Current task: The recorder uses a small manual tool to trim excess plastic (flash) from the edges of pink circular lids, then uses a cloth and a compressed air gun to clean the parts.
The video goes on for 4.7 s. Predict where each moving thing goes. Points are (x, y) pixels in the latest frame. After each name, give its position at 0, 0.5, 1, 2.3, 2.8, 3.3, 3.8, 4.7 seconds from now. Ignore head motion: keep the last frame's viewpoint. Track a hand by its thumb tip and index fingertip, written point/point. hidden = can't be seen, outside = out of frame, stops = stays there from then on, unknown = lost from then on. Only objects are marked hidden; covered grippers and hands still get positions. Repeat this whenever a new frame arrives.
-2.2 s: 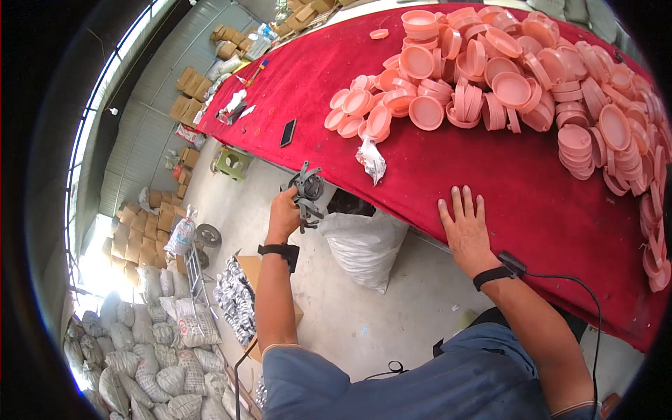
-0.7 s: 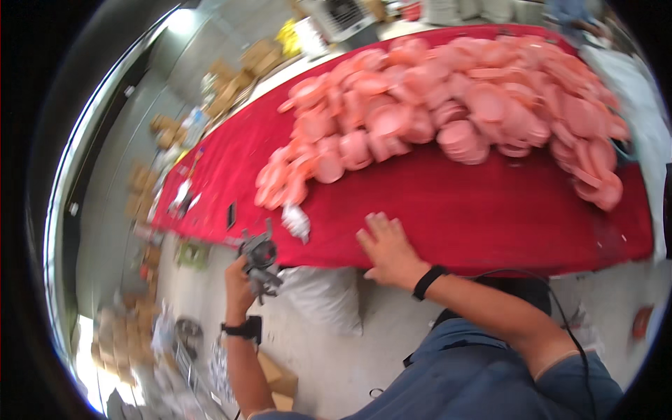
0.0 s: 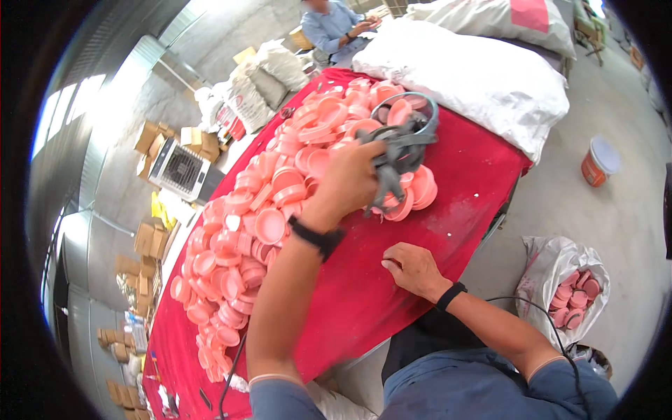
bunch of gray plastic handles: (395, 155) (466, 147) (453, 147) stops
pink round lid: hidden hidden hidden (341, 271) (344, 298) (341, 299) (339, 295) (355, 293)
gray curved plastic handle: hidden hidden hidden hidden (454, 191) (407, 301) (404, 297) (369, 282)
left hand: (387, 177)/(384, 161) (456, 158)/(463, 134) (432, 145)/(438, 139) (327, 274)/(327, 268) (334, 299)/(316, 283) (353, 304)/(329, 277) (332, 286)/(322, 290) (349, 286)/(340, 273)
right hand: (384, 266)/(386, 262) (384, 271)/(390, 271) (384, 270)/(392, 271) (458, 185)/(456, 170) (457, 192)/(449, 180) (404, 300)/(395, 284) (396, 289)/(386, 281) (365, 271)/(361, 268)

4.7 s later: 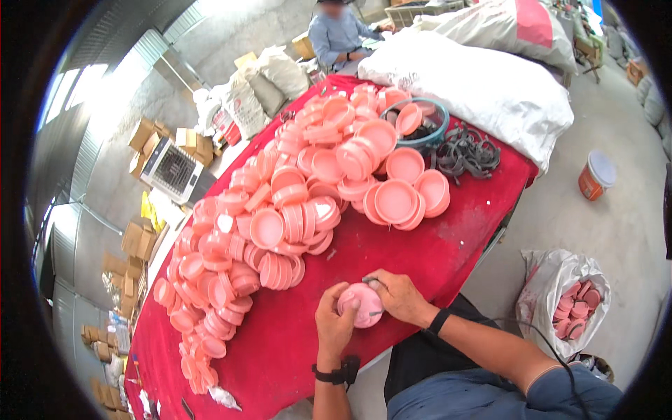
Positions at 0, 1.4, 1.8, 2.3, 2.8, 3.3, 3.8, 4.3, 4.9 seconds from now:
pink round lid: (360, 304) (360, 310) (358, 305) (358, 306) (341, 295) hidden hidden hidden (350, 304)
gray curved plastic handle: (376, 293) (362, 293) (362, 289) (363, 285) hidden hidden hidden hidden (356, 287)
right hand: (372, 281)/(367, 278) (362, 296)/(357, 289) (363, 293)/(358, 286) (362, 287)/(358, 280) (349, 299)/(347, 293) (352, 295)/(348, 288) (350, 294)/(352, 289) (352, 292)/(352, 288) (357, 295)/(355, 280)

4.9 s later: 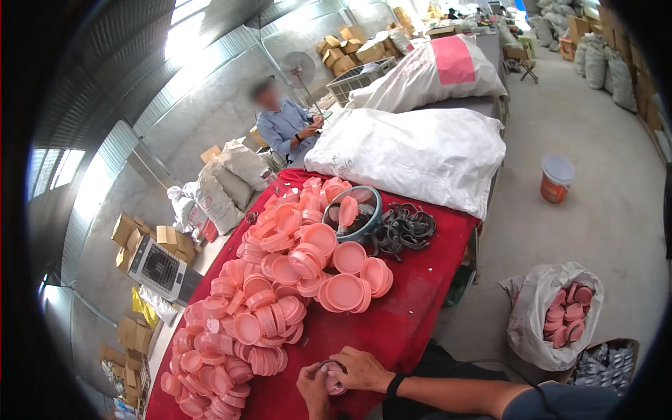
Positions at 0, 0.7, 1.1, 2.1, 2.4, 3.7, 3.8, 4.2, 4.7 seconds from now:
pink round lid: (333, 378) (331, 371) (338, 379) (346, 385) (352, 372) (363, 359) stops
gray curved plastic handle: (335, 363) (343, 362) (348, 361) (352, 367) hidden hidden hidden (366, 346) (368, 345)
left hand: (325, 368)/(321, 365) (324, 366)/(315, 360) (336, 373)/(324, 364) (340, 374)/(333, 368) (343, 366)/(341, 358) (354, 350)/(353, 345) (361, 345)/(360, 339) stops
right hand: (335, 371)/(332, 359) (342, 365)/(336, 357) (353, 366)/(344, 356) (360, 377)/(353, 366) (363, 378)/(362, 373) (366, 387)/(358, 382) (372, 375)/(359, 371) (373, 370)/(370, 370) (377, 372)/(372, 371)

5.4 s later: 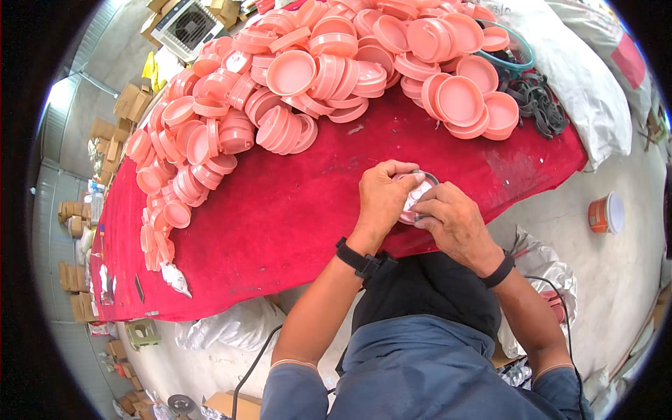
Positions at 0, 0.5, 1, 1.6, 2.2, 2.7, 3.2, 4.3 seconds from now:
pink round lid: (417, 197) (415, 197) (418, 197) (416, 198) (411, 192) (396, 188) (397, 189) (420, 208)
gray curved plastic handle: (434, 178) (432, 176) (437, 180) (434, 179) hidden hidden hidden (436, 211)
left hand: (418, 175)/(415, 169) (419, 174)/(417, 168) (422, 174)/(420, 168) (420, 173)/(417, 168) (414, 169)/(411, 162) (399, 170)/(397, 162) (395, 170)/(396, 162) (390, 173)/(416, 158)
right hand: (422, 222)/(420, 214) (419, 222)/(419, 210) (429, 220)/(424, 217) (425, 220)/(421, 209) (419, 211)/(413, 206) (406, 213)/(404, 208) (397, 216)/(400, 208) (435, 236)/(438, 221)

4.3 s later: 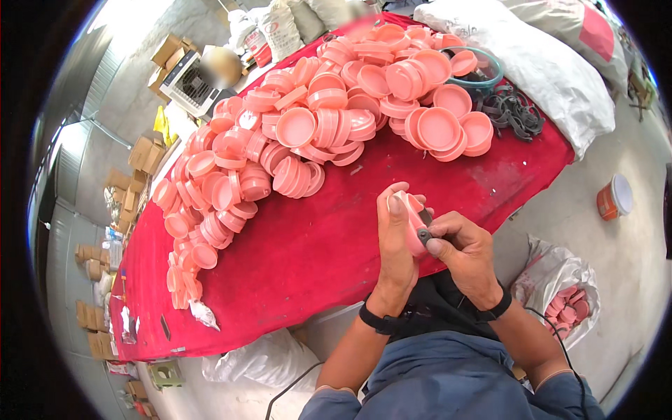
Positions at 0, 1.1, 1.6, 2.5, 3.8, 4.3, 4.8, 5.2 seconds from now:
pink round lid: (412, 224) (412, 212) (410, 217) (434, 202) (424, 217) (429, 219) (430, 205) (463, 197)
gray curved plastic handle: (425, 224) (434, 215) (434, 215) hidden (447, 211) (447, 218) (445, 215) (480, 210)
left hand: (381, 198)/(404, 184) (423, 207)/(403, 176) (415, 219)/(400, 182) (423, 205)/(424, 175) (413, 195)/(425, 180) (422, 204)/(428, 180) (453, 216)/(436, 180) (438, 205)/(413, 179)
right hand: (428, 245)/(428, 232) (440, 243)/(434, 226) (421, 251)/(418, 232) (450, 222)/(452, 203) (431, 214)/(439, 214) (432, 209)/(427, 204) (431, 210)/(434, 209) (466, 219)/(478, 194)

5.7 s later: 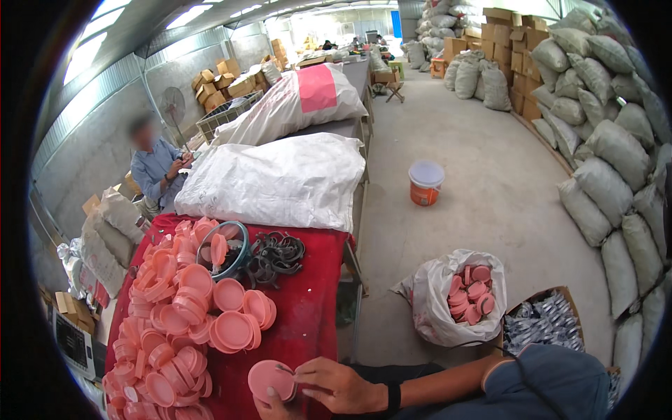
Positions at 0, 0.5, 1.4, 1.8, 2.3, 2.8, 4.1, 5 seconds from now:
pink round lid: (272, 382) (265, 394) (263, 394) (320, 390) (387, 381) (484, 304) hidden hidden
gray curved plastic handle: (290, 375) (280, 391) (276, 389) (341, 399) (406, 376) hidden hidden hidden
pink round lid: hidden hidden hidden hidden hidden hidden (230, 403) (273, 419)
small stack of pink lids: (234, 331) (234, 331) (234, 331) (234, 331) (234, 331) (234, 331) (217, 389) (219, 396)
left hand: (269, 387)/(267, 378) (256, 398)/(259, 390) (253, 397)/(258, 390) (317, 393)/(295, 379) (386, 380)/(375, 366) (302, 380)/(280, 363) (226, 411)/(216, 402) (272, 416)/(251, 407)
right hand: (306, 392)/(296, 378) (325, 381)/(312, 371) outside/(507, 417) (348, 379)/(343, 358) (402, 379)/(399, 370) (485, 311)/(483, 313) (281, 236)/(276, 220) (270, 402)/(265, 398)

